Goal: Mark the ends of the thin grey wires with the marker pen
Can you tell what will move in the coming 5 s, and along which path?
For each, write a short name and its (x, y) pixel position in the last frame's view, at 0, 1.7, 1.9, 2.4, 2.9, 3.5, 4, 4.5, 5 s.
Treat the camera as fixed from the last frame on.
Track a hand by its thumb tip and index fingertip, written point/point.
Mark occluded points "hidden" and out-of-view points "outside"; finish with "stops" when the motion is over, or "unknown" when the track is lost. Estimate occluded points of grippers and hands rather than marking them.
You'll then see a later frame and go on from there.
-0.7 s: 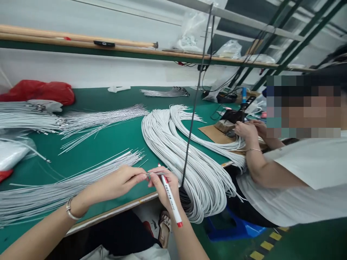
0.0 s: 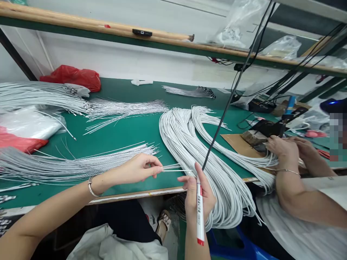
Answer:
white marker pen with red end: (200, 209) hidden (194, 211) (195, 208) (185, 208) (196, 206) stops
small bunch of thin grey wires: (165, 168) (174, 182) (172, 173) (173, 173) (173, 169) (173, 175) (174, 176) (175, 177) (176, 179)
left hand: (166, 170)/(161, 176) (171, 186)/(167, 187) (170, 176)/(167, 181) (171, 174)/(168, 181) (173, 171)/(169, 177) (174, 177)/(171, 182) (174, 179)/(173, 184) (178, 183)/(172, 184) (178, 184)/(170, 186)

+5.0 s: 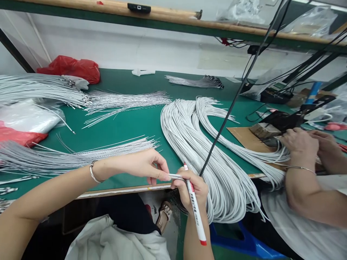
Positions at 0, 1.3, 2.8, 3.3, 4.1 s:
white marker pen with red end: (195, 204) (197, 211) (181, 213) (202, 201) (183, 184)
small bunch of thin grey wires: (173, 176) (174, 175) (173, 169) (167, 173) (164, 172)
left hand: (175, 182)/(167, 183) (175, 180)/(168, 184) (175, 172)/(171, 181) (170, 174)/(161, 182) (166, 173)/(159, 179)
right hand: (174, 178)/(172, 184) (175, 177)/(175, 186) (172, 178)/(178, 163) (188, 174)/(179, 171) (172, 171)/(170, 176)

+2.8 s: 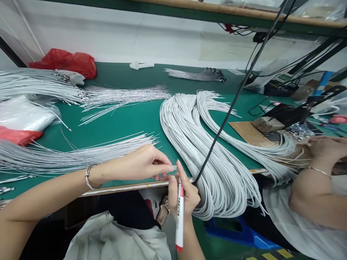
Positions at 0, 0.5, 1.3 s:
white marker pen with red end: (180, 213) (202, 199) (183, 181)
small bunch of thin grey wires: (172, 168) (166, 171) (163, 169)
left hand: (174, 170)/(170, 179) (169, 172)/(160, 181) (165, 170)/(158, 177)
right hand: (171, 176)/(177, 161) (188, 171)/(178, 168) (171, 168)/(169, 173)

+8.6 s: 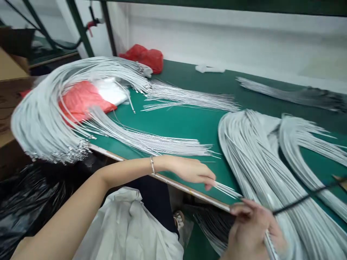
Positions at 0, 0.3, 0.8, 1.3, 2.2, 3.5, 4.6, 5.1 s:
white marker pen with red end: (271, 246) (239, 224) (239, 230) (245, 228) (266, 253) (267, 254) (268, 253) (269, 251)
small bunch of thin grey wires: (222, 188) (218, 189) (215, 189) (219, 187) (232, 198) (204, 185) (232, 201) (235, 202)
left hand: (215, 186)/(205, 193) (217, 194)/(209, 195) (212, 187)/(208, 190) (211, 186)/(208, 187) (236, 201)/(221, 203) unknown
right hand: (258, 204)/(243, 200) (220, 189)/(213, 198) (223, 189)/(214, 200) (229, 184)/(217, 197) (233, 202)/(228, 207) (242, 203)/(232, 213) (237, 201)/(228, 214) (240, 202)/(231, 212)

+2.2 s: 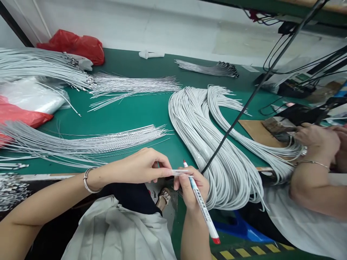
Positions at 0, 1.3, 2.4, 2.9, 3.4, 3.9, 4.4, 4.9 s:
white marker pen with red end: (202, 203) (202, 204) (204, 201) (205, 199) (204, 198) (190, 201) (204, 198) (205, 197)
small bunch of thin grey wires: (176, 172) (156, 170) (179, 173) (180, 173) (181, 170) (183, 164) (179, 170) (179, 169)
right hand: (178, 174)/(177, 180) (183, 173)/(179, 184) (182, 172)/(179, 185) (183, 171)/(181, 182) (187, 168)/(182, 175) (182, 171)/(196, 156) (184, 169)/(180, 176) (185, 164)/(179, 177)

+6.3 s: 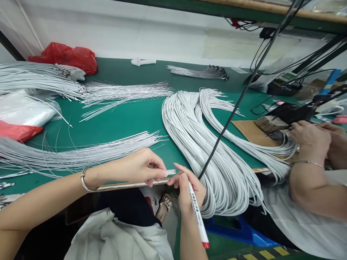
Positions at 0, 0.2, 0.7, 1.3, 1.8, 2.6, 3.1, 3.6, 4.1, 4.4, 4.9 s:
white marker pen with red end: (197, 212) (185, 219) (206, 196) (185, 181) (185, 182) (185, 185) (188, 183) (192, 186) (192, 186) (190, 186) (193, 183)
small bunch of thin grey wires: (170, 172) (168, 169) (160, 166) stops
left hand: (169, 176)/(163, 185) (171, 173)/(163, 181) (164, 170)/(155, 175) (161, 168)/(155, 174) stops
right hand: (178, 174)/(171, 168) (171, 180)/(175, 163) (199, 176)/(186, 174) (173, 167)/(168, 171) unknown

